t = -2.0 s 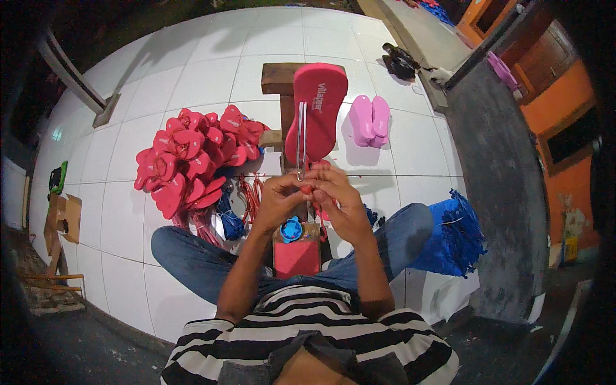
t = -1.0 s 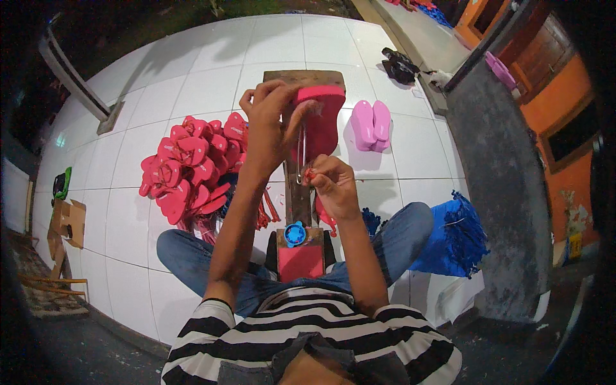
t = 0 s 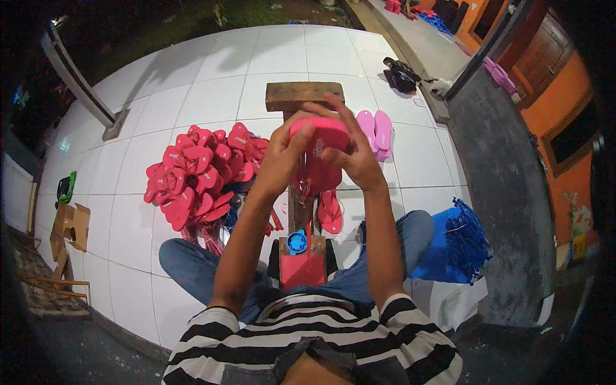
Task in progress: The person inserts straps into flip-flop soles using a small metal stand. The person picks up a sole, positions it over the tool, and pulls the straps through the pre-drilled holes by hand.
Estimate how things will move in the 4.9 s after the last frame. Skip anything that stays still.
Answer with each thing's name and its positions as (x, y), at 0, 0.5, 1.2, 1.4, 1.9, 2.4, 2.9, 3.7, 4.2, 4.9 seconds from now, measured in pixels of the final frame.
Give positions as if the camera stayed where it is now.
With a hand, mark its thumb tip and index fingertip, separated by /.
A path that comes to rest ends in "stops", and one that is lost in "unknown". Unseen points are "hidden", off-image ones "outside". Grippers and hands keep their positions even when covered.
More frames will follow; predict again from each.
red flip-flop: (318, 154) (330, 235) (293, 242) (294, 244) (292, 212) (293, 205) (307, 156) (294, 125) stops
left hand: (305, 127)/(318, 122) (324, 216)/(320, 202) (288, 216)/(283, 204) (285, 220)/(283, 212) (301, 222)/(283, 208) (301, 220)/(282, 202) (318, 153)/(285, 122) (297, 225)/(302, 215) (322, 201)/(319, 189) (296, 98)/(287, 82)
right hand: (321, 152)/(326, 104) (327, 229)/(319, 202) (291, 251)/(296, 247) (297, 262)/(302, 259) (312, 215)/(315, 198) (316, 204)/(326, 196) (323, 180)/(330, 175) (310, 230)/(307, 229) (333, 183)/(332, 181) (307, 174)/(301, 182)

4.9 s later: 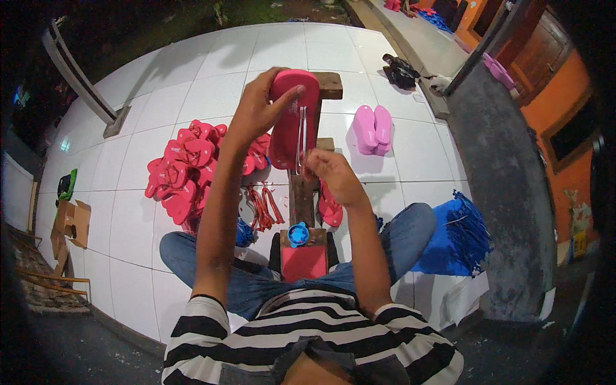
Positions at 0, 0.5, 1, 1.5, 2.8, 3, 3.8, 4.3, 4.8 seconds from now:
red flip-flop: (292, 117) (295, 140) (281, 190) (300, 241) (247, 206) (270, 209) (273, 190) (283, 184) (261, 161)
red flip-flop: (329, 204) (329, 204) (329, 204) (329, 204) (330, 195) (328, 197) (291, 225) (276, 201) (253, 168)
left hand: (295, 90)/(287, 75) (299, 127)/(286, 116) (302, 204)/(282, 194) (300, 246)/(286, 237) (225, 226)/(222, 216) (254, 245)/(252, 229) (271, 228)/(264, 217) (283, 240)/(269, 218) (261, 199)/(251, 189)
right hand: (307, 164)/(301, 172) (330, 139)/(321, 122) (318, 199)/(311, 184) (305, 242)/(317, 229) (320, 211)/(338, 197) (321, 221)/(341, 202) (311, 279)/(325, 239) (291, 245)/(306, 200) (272, 219)/(289, 169)

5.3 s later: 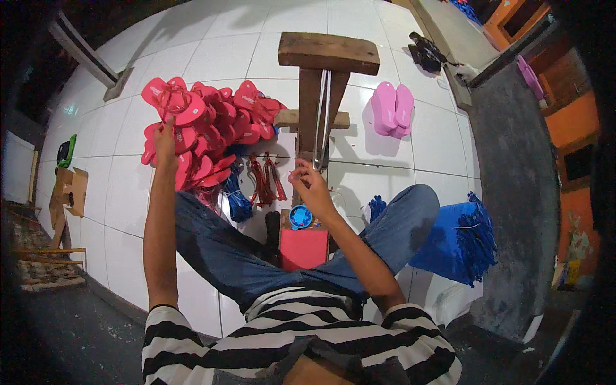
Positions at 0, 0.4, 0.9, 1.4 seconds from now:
red flip-flop: (173, 108) (183, 129) (180, 152) (180, 152)
red flip-flop: (173, 101) (183, 133) (182, 144) (182, 144)
left hand: (171, 119)/(170, 121) (193, 140)/(172, 125) (247, 136)/(237, 119) (309, 176)/(313, 159)
right hand: (290, 180)/(294, 162) (286, 180)/(287, 170) (281, 173)/(284, 162) (305, 162)/(303, 156)

